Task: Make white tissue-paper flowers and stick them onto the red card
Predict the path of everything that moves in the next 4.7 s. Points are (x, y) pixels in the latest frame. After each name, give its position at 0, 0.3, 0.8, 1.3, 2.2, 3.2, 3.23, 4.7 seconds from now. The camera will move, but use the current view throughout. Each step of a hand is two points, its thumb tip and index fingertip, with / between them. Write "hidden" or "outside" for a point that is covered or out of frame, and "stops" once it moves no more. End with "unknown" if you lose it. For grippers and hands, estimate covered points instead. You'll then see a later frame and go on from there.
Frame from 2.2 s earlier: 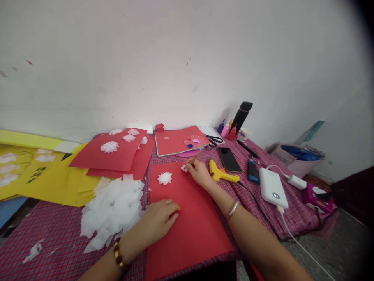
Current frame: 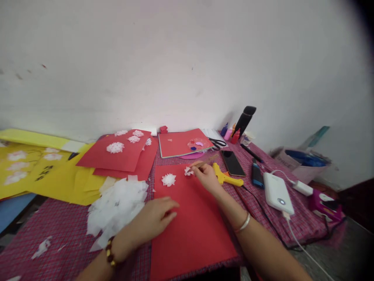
thin wooden craft stick: (200, 163) (182, 187) (180, 188) (180, 188) (185, 185) (198, 175) (198, 175) (198, 179)
small white tissue square: hidden hidden hidden hidden (147, 212) (172, 187) (172, 187) (175, 190)
left hand: (175, 210)/(180, 209) (135, 204)/(135, 209) (138, 232)/(146, 230) (138, 230)/(153, 221) (151, 205)/(143, 215) (169, 182)/(174, 186) (169, 183)/(174, 187) (174, 188)/(173, 192)
right hand: (195, 166)/(192, 168) (174, 198)/(171, 202) (171, 204)/(169, 208) (171, 203)/(170, 206) (175, 196)/(171, 199) (186, 179)/(181, 181) (185, 179)/(180, 181) (181, 185)/(175, 187)

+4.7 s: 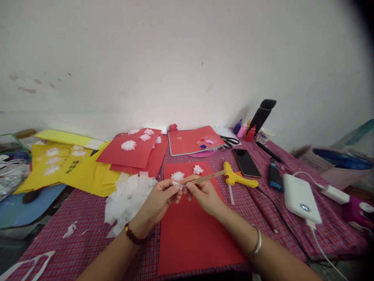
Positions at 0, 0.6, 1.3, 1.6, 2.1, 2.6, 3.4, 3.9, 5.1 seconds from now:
thin wooden craft stick: (205, 179) (205, 178) (203, 182) (203, 177) (202, 173) (200, 174) (200, 172) (200, 164) (194, 173)
small white tissue square: (182, 189) (184, 188) (180, 187) (184, 187) (184, 187) (183, 191) (182, 184) (183, 173) (177, 181)
left hand: (181, 187)/(180, 191) (183, 188)/(184, 192) (179, 186)/(180, 190) (182, 188)/(182, 192) (183, 188)/(184, 193) (183, 188)/(182, 195) (181, 187)/(182, 188) (170, 178)/(173, 189) (166, 189)/(176, 185)
right hand: (187, 184)/(182, 185) (192, 179)/(190, 179) (186, 190)/(182, 187) (187, 182)/(184, 186) (187, 181)/(186, 186) (185, 184)/(186, 189) (185, 180)/(183, 183) (187, 168)/(186, 169) (183, 177)/(182, 178)

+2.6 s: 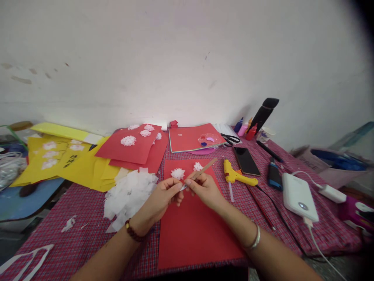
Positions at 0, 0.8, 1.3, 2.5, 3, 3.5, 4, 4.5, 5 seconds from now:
thin wooden craft stick: (202, 171) (202, 169) (202, 161) (195, 170) (202, 164) (212, 160) (208, 159) (204, 158) (208, 156)
small white tissue square: (183, 187) (183, 181) (184, 169) (178, 178) (183, 168) (200, 165) (198, 165) (197, 166) hidden
left hand: (184, 185)/(182, 191) (182, 184)/(182, 184) (171, 174)/(174, 186) (167, 185)/(176, 182) (165, 182)/(175, 180) (196, 206)/(199, 205) (195, 206)/(201, 200) stops
right hand: (186, 181)/(187, 185) (186, 177)/(184, 180) (188, 165)/(187, 166) (183, 174)/(182, 174) (189, 167)/(187, 168) (203, 163)/(201, 168) (201, 164)/(199, 167) (200, 163)/(198, 166) (202, 159)/(202, 164)

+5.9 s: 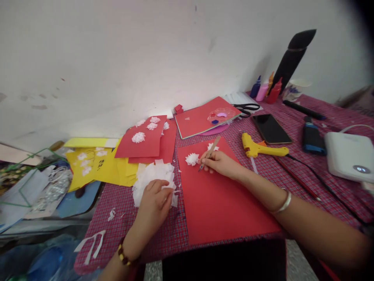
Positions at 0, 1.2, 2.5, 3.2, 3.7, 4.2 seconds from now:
thin wooden craft stick: (210, 151) (222, 149) (215, 150) (232, 133) (219, 140) (217, 141)
small white tissue square: hidden (194, 161) (204, 166) (220, 144) (210, 149) (211, 149)
left hand: (171, 194)/(175, 194) (193, 168)/(195, 161) (203, 175)/(208, 172) (207, 180)/(212, 183) (209, 185)/(212, 187) (209, 185)/(212, 188)
right hand: (201, 161)/(200, 164) (209, 152)/(204, 154) (204, 157)/(202, 159) (222, 139)/(221, 142) (214, 146)/(211, 149) (213, 146)/(211, 149)

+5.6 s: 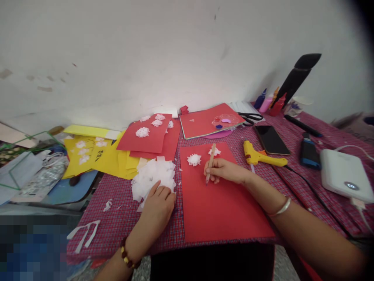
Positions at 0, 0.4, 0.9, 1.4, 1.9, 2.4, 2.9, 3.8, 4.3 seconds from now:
thin wooden craft stick: (211, 162) (247, 134) (250, 132) (234, 145) (231, 145) (231, 145) (232, 148) (228, 148) (225, 148)
small white tissue square: hidden hidden (189, 167) (205, 165) (206, 165) (207, 164) (205, 160) (207, 163) (211, 166)
small white tissue square: hidden hidden hidden hidden (205, 171) (203, 180) stops
left hand: (173, 199)/(176, 200) (167, 202)/(174, 203) (188, 164)/(185, 169) (203, 158)/(200, 159) (204, 160)/(202, 160) (208, 164)/(208, 167) (201, 162)/(198, 158) (206, 165)/(209, 166) (207, 165)/(209, 160)
right hand: (205, 172)/(207, 176) (235, 140)/(232, 144) (240, 135)/(234, 139) (225, 149)/(217, 153) (221, 149)/(215, 154) (219, 151)/(214, 156) (216, 154)/(212, 155) (213, 156)/(209, 156) (211, 156)/(208, 157)

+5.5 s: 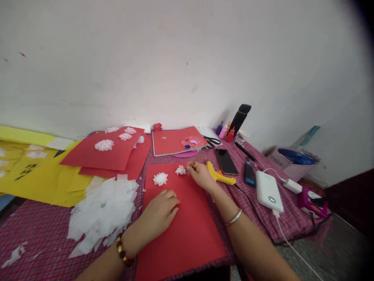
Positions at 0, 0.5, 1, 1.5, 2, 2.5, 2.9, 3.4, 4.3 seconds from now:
thin wooden craft stick: (194, 160) (192, 160) (192, 160) (190, 165) (188, 169) (187, 171) (188, 169) (187, 173) (188, 174)
small white tissue square: hidden hidden hidden (167, 200) (165, 189) (166, 187) (167, 185) (165, 183) (168, 183)
left hand: (176, 207)/(182, 209) (177, 208)/(182, 209) (175, 203)/(180, 206) (165, 200)/(171, 189) (166, 187)/(164, 190) (168, 187)/(166, 184) (162, 188)/(162, 173) (162, 182)/(161, 182) (165, 185)/(164, 187)
right hand: (188, 167)/(186, 171) (187, 167)/(184, 170) (187, 165)/(185, 169) (181, 173)/(180, 178) (178, 176)/(174, 180) (173, 179)/(171, 184) (177, 174)/(174, 177) (174, 179)/(170, 178) (175, 180)/(173, 179)

